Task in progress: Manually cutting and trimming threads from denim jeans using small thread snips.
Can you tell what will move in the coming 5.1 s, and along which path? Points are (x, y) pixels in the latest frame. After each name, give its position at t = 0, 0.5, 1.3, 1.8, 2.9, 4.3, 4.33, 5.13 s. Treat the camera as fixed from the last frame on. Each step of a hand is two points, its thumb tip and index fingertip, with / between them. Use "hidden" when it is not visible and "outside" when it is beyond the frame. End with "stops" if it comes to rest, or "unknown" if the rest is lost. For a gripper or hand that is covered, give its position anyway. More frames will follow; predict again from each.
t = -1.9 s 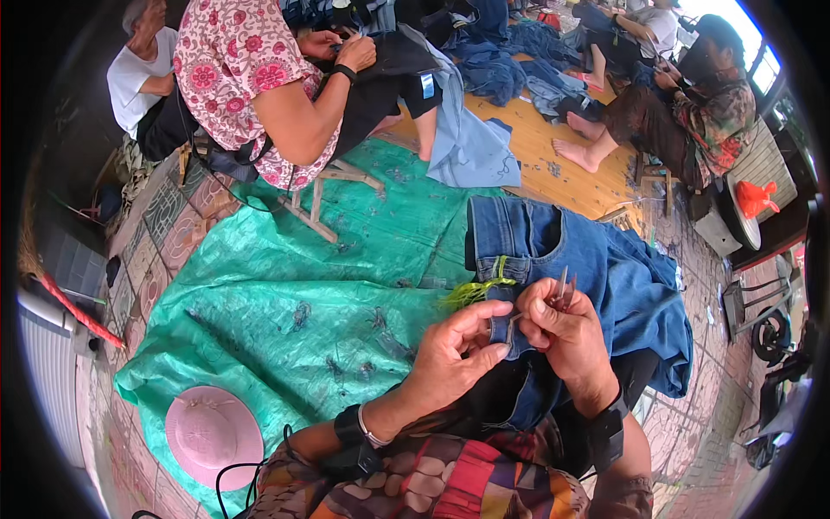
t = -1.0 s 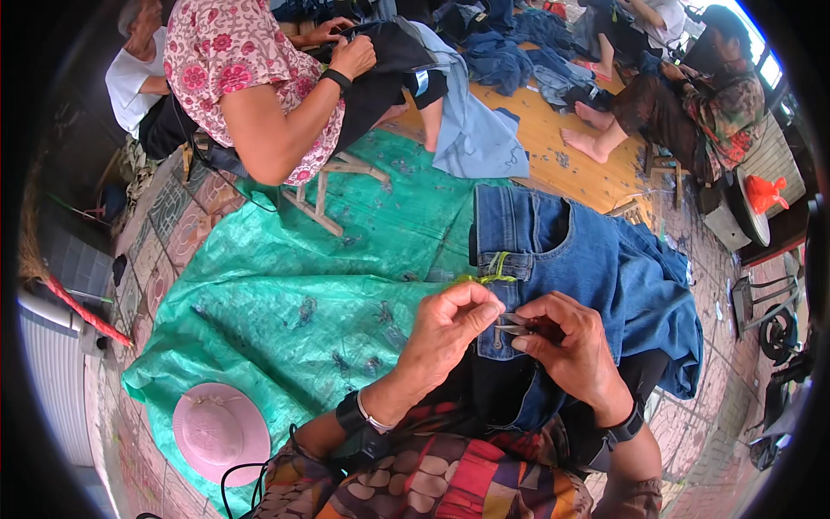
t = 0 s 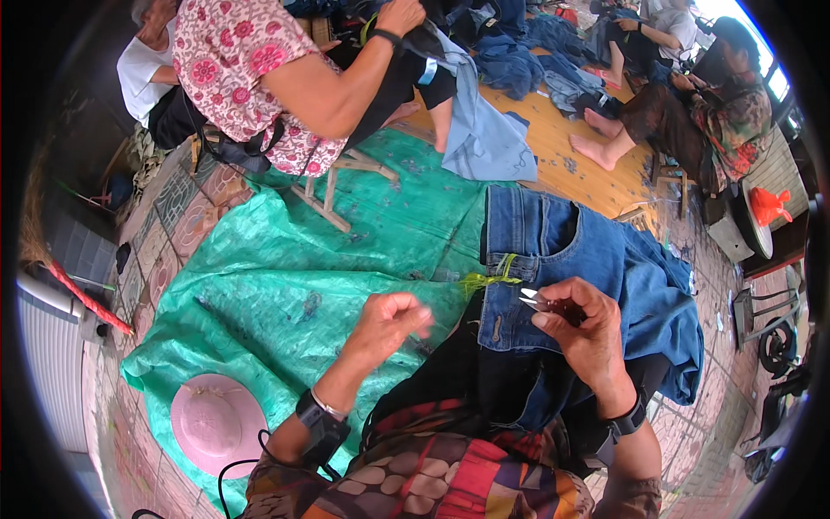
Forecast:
blue denim jeans with green tie: (594, 259) (592, 263) (591, 266) (592, 264) (593, 284) (568, 275) (569, 277) (584, 275)
small thread snips: (547, 305) (520, 331) (518, 335) (522, 333) (521, 386) (696, 302) (697, 302) (637, 294)
left hand: (427, 315)/(427, 320) (485, 339)/(489, 330) (485, 339)/(478, 337) (485, 339)/(478, 336) (474, 320)/(471, 327) (449, 220)/(450, 214) (451, 218)/(452, 211) (498, 262)/(495, 245)
right hand: (535, 319)/(544, 305) (516, 344)/(520, 322) (520, 344)/(521, 328) (521, 345)/(522, 322) (523, 397)/(524, 377) (685, 302)/(690, 291) (685, 303)/(689, 293) (670, 289)/(679, 281)

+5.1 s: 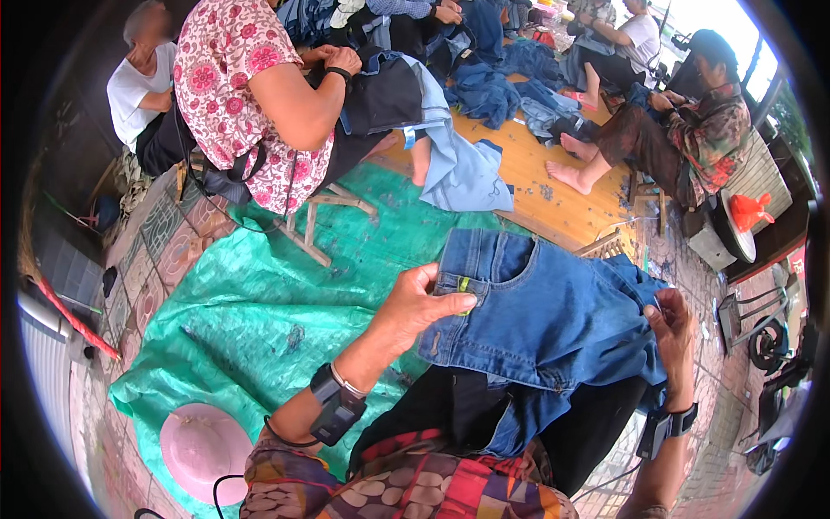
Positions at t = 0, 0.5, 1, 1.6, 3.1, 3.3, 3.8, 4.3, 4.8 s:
blue denim jeans with green tie: (558, 305) (574, 277) (573, 275) (573, 277) (572, 283) (570, 281) (549, 324) (564, 298) (549, 308)
small thread snips: (611, 319) (536, 317) (522, 312) (528, 317) hidden (544, 326) (580, 309) (571, 347) (628, 299)
left hand: (471, 299)/(468, 282) (474, 299)/(473, 293) (488, 311)/(486, 294) (485, 316)/(490, 295) (490, 316)/(501, 308) (489, 316)/(498, 308) (500, 336)/(506, 324) (485, 359)/(489, 317) (457, 326)/(472, 298)
right hand: (646, 310)/(655, 302) (520, 327)/(532, 309) (513, 324)/(522, 309) (518, 329)/(528, 316) (533, 335)/(536, 328) (531, 341)/(543, 321) (540, 308)/(552, 310) (539, 351)/(550, 344) (617, 310)/(618, 285)

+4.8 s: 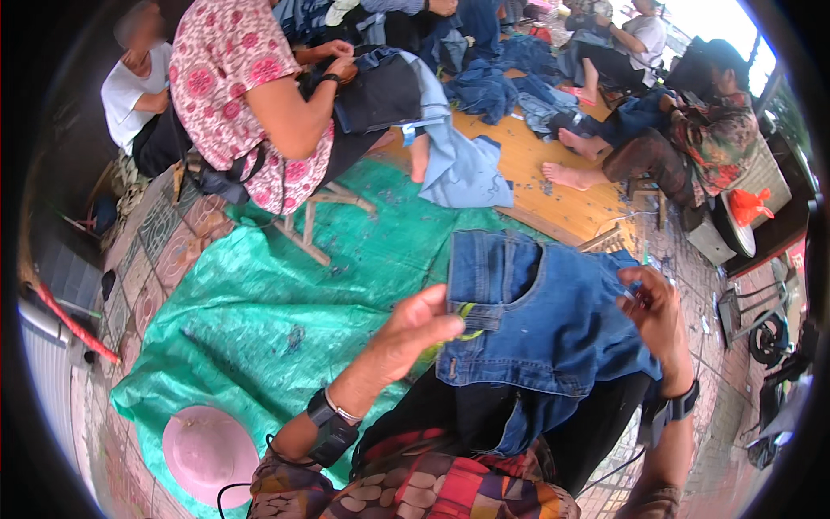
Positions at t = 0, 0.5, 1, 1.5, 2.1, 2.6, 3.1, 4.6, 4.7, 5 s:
blue denim jeans with green tie: (558, 305) (557, 307) (669, 180) (603, 322) (580, 324) (586, 325) (590, 323) (589, 319) (589, 319) (594, 312)
small thread snips: (635, 296) (661, 306) hidden hidden hidden hidden (556, 394) (586, 384) stops
left hand: (466, 324)/(480, 295) (460, 222)/(466, 232) outside (458, 295)/(471, 290) (446, 338)/(459, 329) (500, 380)/(507, 335) (515, 386)/(523, 345) (520, 363)/(496, 297) (525, 368)/(495, 294) (534, 386)/(556, 332)
right hand: (624, 307)/(625, 282) (650, 312)/(647, 315) (787, 217)/(784, 221) (705, 351)/(698, 361) (677, 368)/(672, 375) (647, 389)/(656, 376) (545, 409)/(563, 384) (571, 385)/(588, 360) stops

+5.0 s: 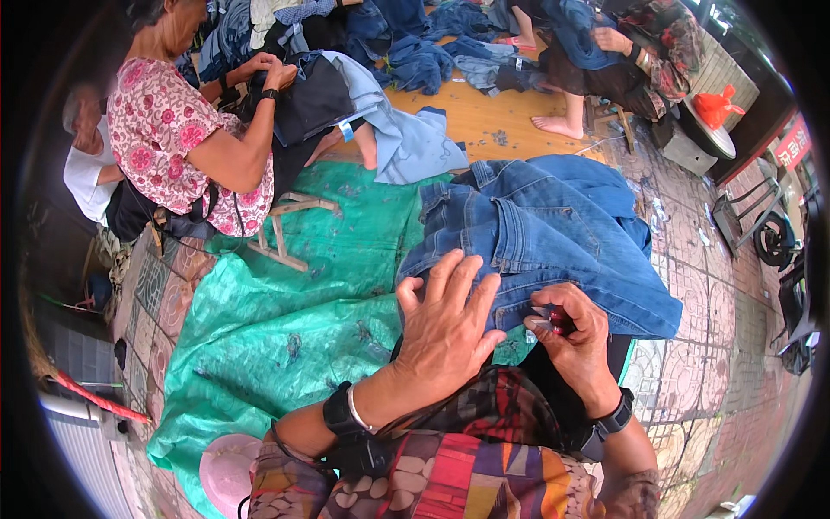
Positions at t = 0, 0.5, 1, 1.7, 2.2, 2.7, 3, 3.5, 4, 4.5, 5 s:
blue denim jeans with green tie: (538, 247) (547, 235) (545, 229) (538, 224) (534, 227) (533, 227) (531, 227) (532, 226) (534, 238) (541, 238) (531, 229)
small thread snips: (550, 319) (522, 292) (563, 271) (529, 278) (519, 282) (518, 286) (516, 286) (543, 277) (554, 290) (577, 285) (570, 282)
left hand: (496, 337)/(496, 276) (484, 320)/(478, 265) (483, 301)/(492, 271) (499, 292)/(495, 286) (501, 298)/(492, 287) (501, 302)/(490, 285) (500, 304)/(493, 286) (473, 251)/(483, 275) (375, 251)/(377, 264) (515, 326)/(506, 289) (500, 310)/(515, 297)
right hand: (535, 324)/(541, 300) (531, 291)/(523, 268) (536, 290)/(542, 268) (531, 294)/(533, 266) (520, 292)/(520, 274) (524, 296)/(523, 276) (520, 296)/(520, 279) (529, 301)/(543, 269) (528, 310)/(538, 265) (548, 292)/(556, 277) (536, 284)/(542, 270)

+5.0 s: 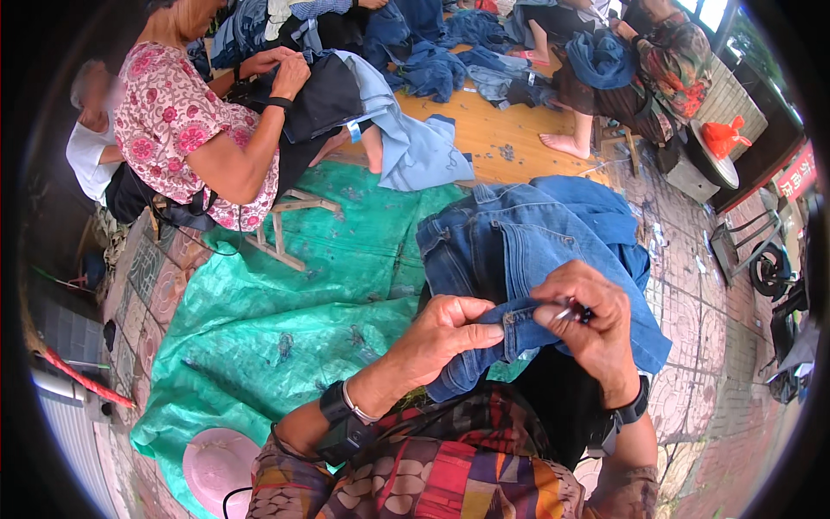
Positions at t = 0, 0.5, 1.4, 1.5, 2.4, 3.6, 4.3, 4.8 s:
blue denim jeans with green tie: (538, 257) (540, 266) (540, 260) (538, 263) (540, 271) stops
small thread snips: (572, 313) (578, 306) (544, 319) (566, 296) (535, 340) (535, 346) (536, 367) (580, 391)
left hand: (501, 334)/(516, 321) (503, 343)/(510, 333) (502, 342)/(507, 333) (503, 343)/(509, 337) (504, 344)/(511, 334) (505, 354)/(506, 342) (509, 357)/(503, 341) (497, 347)/(495, 333)
right hand: (538, 312)/(545, 298) (547, 314)/(567, 291) (527, 338)/(531, 315) (555, 319)/(557, 296) (533, 357)/(543, 328) (529, 361)/(539, 335) (523, 362)/(524, 332) (548, 399)/(557, 382)

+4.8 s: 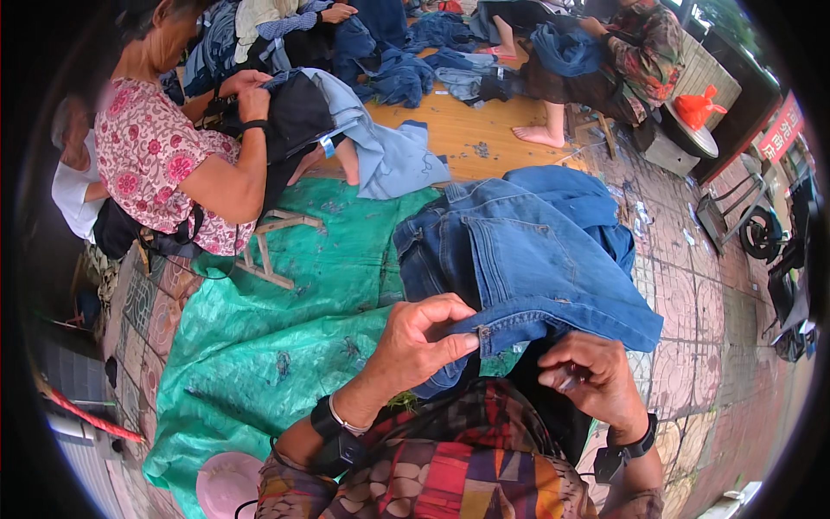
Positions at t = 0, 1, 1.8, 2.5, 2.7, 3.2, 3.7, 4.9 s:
blue denim jeans with green tie: (519, 266) (533, 268) (532, 261) (534, 260) (534, 259) (536, 259) (534, 259) (536, 267)
small thread snips: (571, 376) (615, 332) (627, 315) (591, 329) (582, 328) (582, 327) (586, 330) (616, 349)
left hand: (479, 341)/(476, 328) (474, 361)/(465, 334) (559, 339)/(564, 310) (550, 335)/(552, 319) (548, 336)/(550, 320) (549, 335)/(552, 317) (549, 335)/(549, 317) (542, 364)/(548, 340)
right hand: (539, 387)/(545, 369) (600, 338)/(602, 313) (597, 310)/(600, 310) (578, 343)/(596, 311) (574, 340)/(589, 318) (577, 338)/(590, 322) (582, 336)/(595, 322) (587, 356)/(607, 325)

